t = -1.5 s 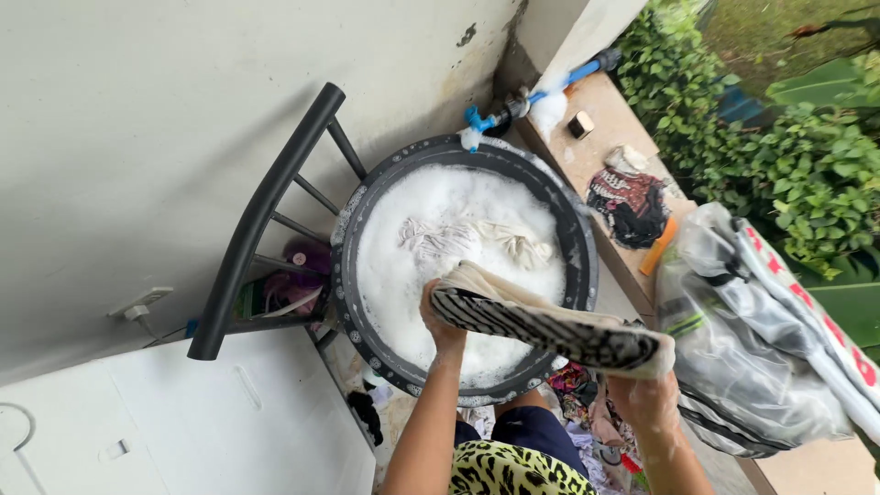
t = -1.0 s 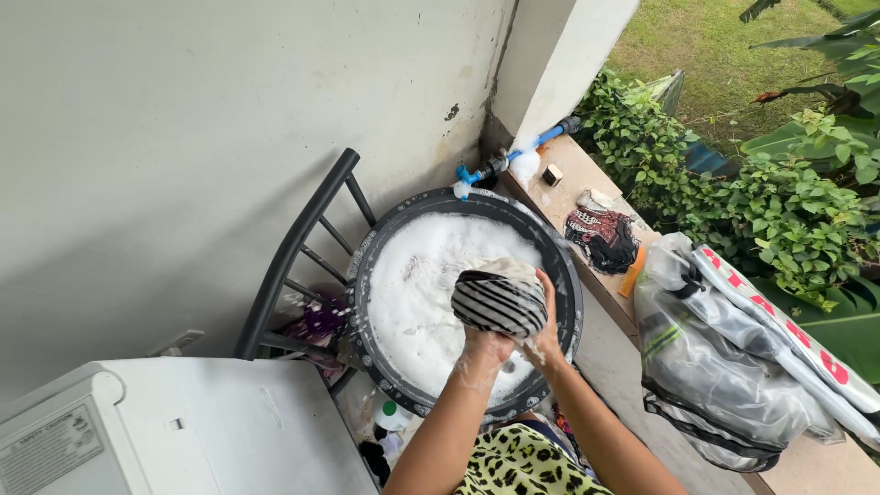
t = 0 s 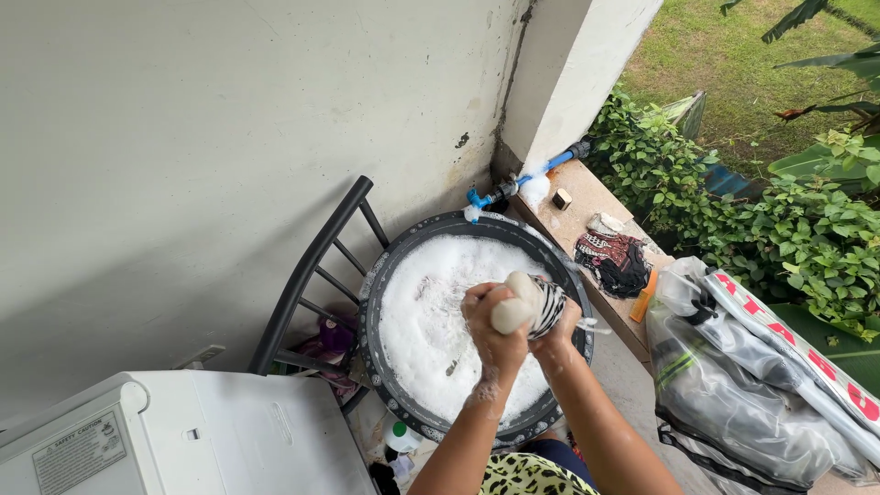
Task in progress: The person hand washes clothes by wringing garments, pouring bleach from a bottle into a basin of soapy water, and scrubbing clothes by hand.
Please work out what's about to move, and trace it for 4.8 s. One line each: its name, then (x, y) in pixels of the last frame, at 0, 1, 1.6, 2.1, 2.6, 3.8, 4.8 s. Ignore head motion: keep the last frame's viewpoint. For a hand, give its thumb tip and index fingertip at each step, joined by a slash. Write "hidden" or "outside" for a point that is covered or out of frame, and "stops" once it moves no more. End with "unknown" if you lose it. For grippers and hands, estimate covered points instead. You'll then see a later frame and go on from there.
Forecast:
black and white striped garment: (533, 305) (514, 375) (478, 484) outside outside stops
cream garment: (510, 300) (510, 300) (510, 300) (510, 300) (510, 300) (510, 300) (609, 280)
left hand: (517, 312)/(505, 295) (569, 383)/(570, 378) outside outside outside (455, 494)/(470, 479) (531, 346)/(507, 318)
right hand: (559, 289)/(539, 280) (485, 373)/(489, 370) (472, 461)/(467, 454) outside outside (522, 373)/(515, 352) (699, 280)/(702, 276)

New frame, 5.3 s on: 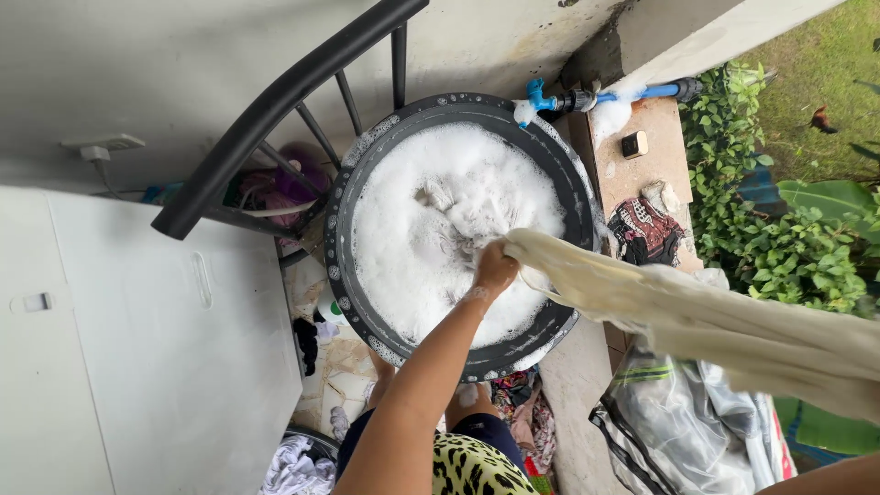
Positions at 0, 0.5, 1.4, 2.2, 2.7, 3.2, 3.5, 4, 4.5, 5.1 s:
cream garment: (681, 313) (540, 234) (479, 188) stops
white garment: hidden hidden (501, 331) (485, 280) (457, 309) (459, 314) (455, 297) (490, 309) (476, 284) (496, 293)
left hand: (523, 256)/(530, 249) (562, 211)/(564, 234) (471, 307)/(468, 298) (419, 265)/(410, 269) (438, 316)/(433, 311) (445, 297)/(463, 288) (440, 283)/(440, 290) (487, 321)/(476, 308) (458, 267)/(451, 266) (462, 309)/(456, 273)
right hand: (784, 376)/(792, 359) (550, 281)/(569, 257) (514, 356)/(510, 345) (553, 282)/(546, 289) (477, 317)/(471, 293) (450, 311)/(463, 299) (468, 284)/(472, 287) (499, 299)/(491, 301) (502, 292)/(497, 284) (534, 313)/(524, 307)

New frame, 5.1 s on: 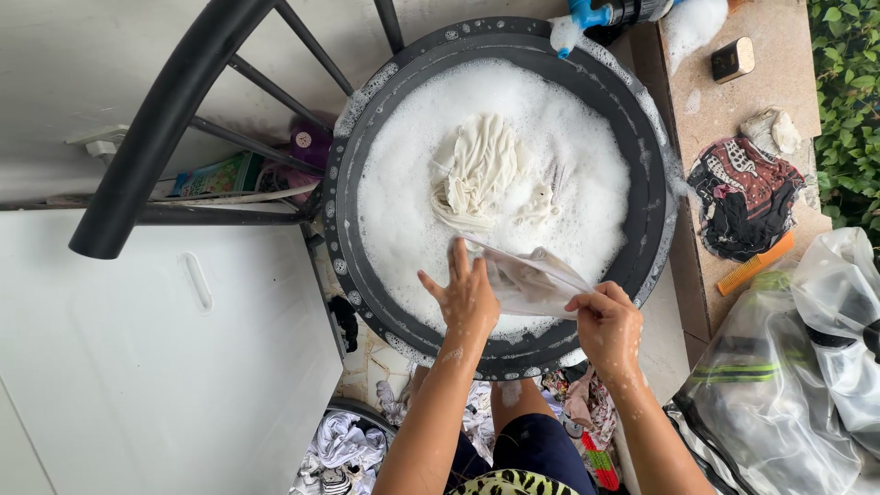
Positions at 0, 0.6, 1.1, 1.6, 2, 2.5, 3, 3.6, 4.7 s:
white garment: (529, 282) (567, 183) (499, 217) (504, 218) (491, 251) (482, 241) (540, 194) (507, 190) (490, 221)
left hand: (488, 301)/(479, 257) (478, 204)/(461, 216) (449, 285)/(426, 245) (484, 293)/(494, 287) (473, 294)/(474, 245) (396, 244)/(399, 218) (439, 265)/(413, 189) (408, 258)/(421, 242) (400, 283)/(413, 271)
right hand: (580, 306)/(567, 299) (661, 231)/(676, 174) (532, 295)/(537, 266) (507, 307)/(495, 290) (538, 233)/(557, 231) (641, 207)/(637, 225) (764, 207)/(733, 210) (611, 220)/(590, 212) (583, 272)/(571, 266)

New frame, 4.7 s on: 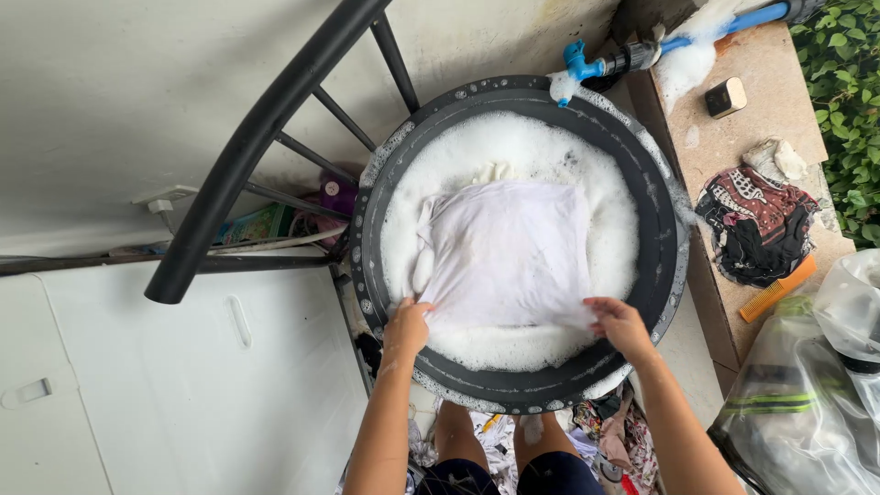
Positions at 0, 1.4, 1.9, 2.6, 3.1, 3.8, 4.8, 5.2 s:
white bleach bottle: hidden (373, 316) (388, 311) (354, 452) (405, 462) (426, 424) (441, 404) (452, 395)
green bottle cap: hidden (382, 324) (395, 321) (385, 440) (477, 441) (524, 353) (534, 327) (541, 321)
left hand: (422, 316)/(434, 304) (389, 350)/(390, 349) (407, 321)/(398, 325) (412, 462)/(400, 460) (481, 454)/(453, 458) (487, 414)/(463, 434) (527, 372)/(503, 388) (537, 362)/(515, 375)
right hand: (599, 302)/(588, 295) (368, 335)/(371, 295) (371, 337)/(377, 294) (359, 462)/(391, 412) (500, 456)/(469, 442) (526, 342)/(509, 333) (532, 348)/(545, 329) (539, 340)/(552, 308)

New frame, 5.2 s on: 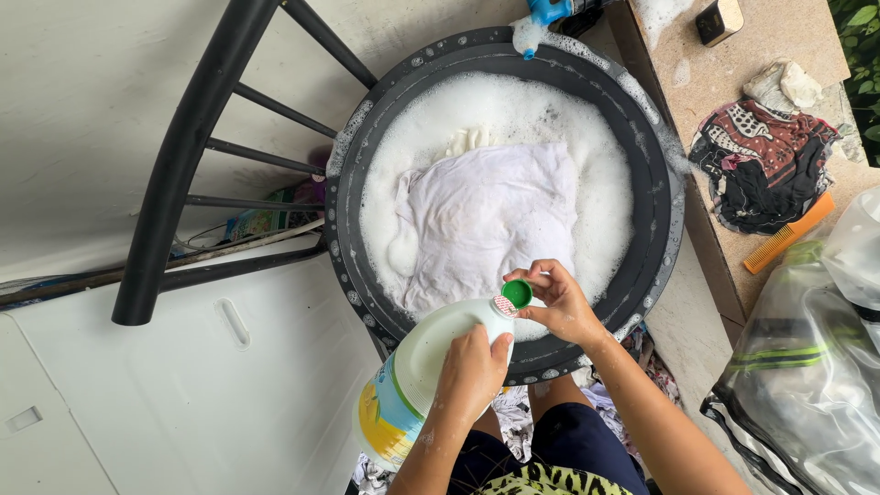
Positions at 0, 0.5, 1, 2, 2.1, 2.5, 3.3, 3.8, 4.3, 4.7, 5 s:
white bleach bottle: (424, 377) (435, 369) (432, 371) (368, 404) (363, 407) (362, 405) (384, 407) (356, 423) (350, 424) (342, 428) (328, 441)
green bottle cap: (516, 293) (523, 286) (521, 284) (447, 227) (446, 219) (511, 228) (473, 224) (448, 276) (411, 352) (388, 377) (412, 362)
left hand: (510, 336)/(491, 349) (516, 327)/(498, 339) (517, 324)/(498, 337) (467, 370)/(454, 388) (466, 372)/(454, 387) (468, 369)/(455, 387) (477, 366)/(464, 386) (466, 368)/(457, 382) (469, 360)/(459, 374) (467, 366)/(458, 377) (445, 360)/(452, 389)
right hand: (518, 312)/(528, 278) (520, 307)/(526, 263) (520, 305)/(524, 263) (465, 240)/(472, 200) (463, 232)/(470, 193) (528, 240)/(542, 201) (489, 236)/(487, 197) (438, 214)/(415, 206) (481, 341)/(438, 264) (476, 354)/(440, 324) (475, 347)/(490, 321)

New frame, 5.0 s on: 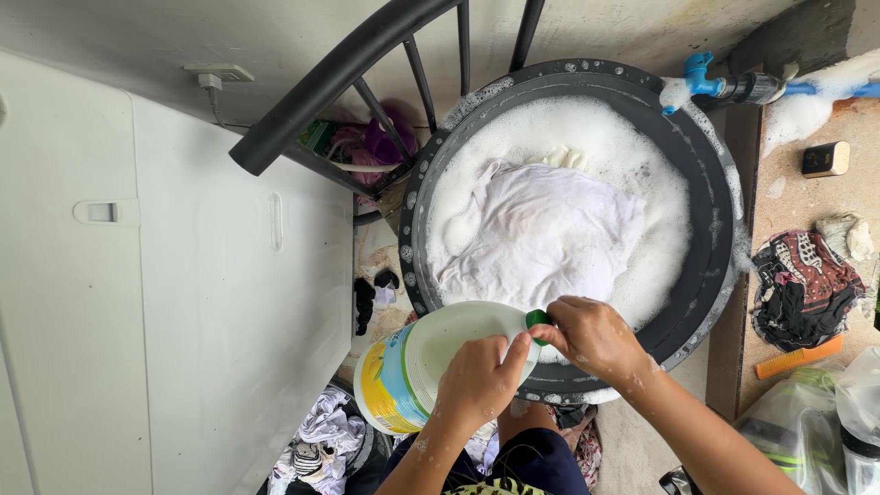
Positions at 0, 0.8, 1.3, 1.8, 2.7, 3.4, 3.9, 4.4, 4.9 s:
white bleach bottle: (437, 364) (343, 357) (368, 281) (384, 253) (317, 421) hidden hidden hidden hidden
green bottle cap: (538, 323) (349, 381) (368, 278) (382, 260) (319, 404) hidden hidden hidden hidden
left hand: (529, 338)/(509, 370) (388, 368)/(388, 399) (390, 298)/(388, 296) (400, 285)/(388, 276) outside outside outside outside outside
right hand: (537, 340)/(554, 323) (458, 318)/(459, 310) (411, 321)/(429, 283) (422, 325)/(438, 283) (345, 458)/(345, 434) outside outside outside outside

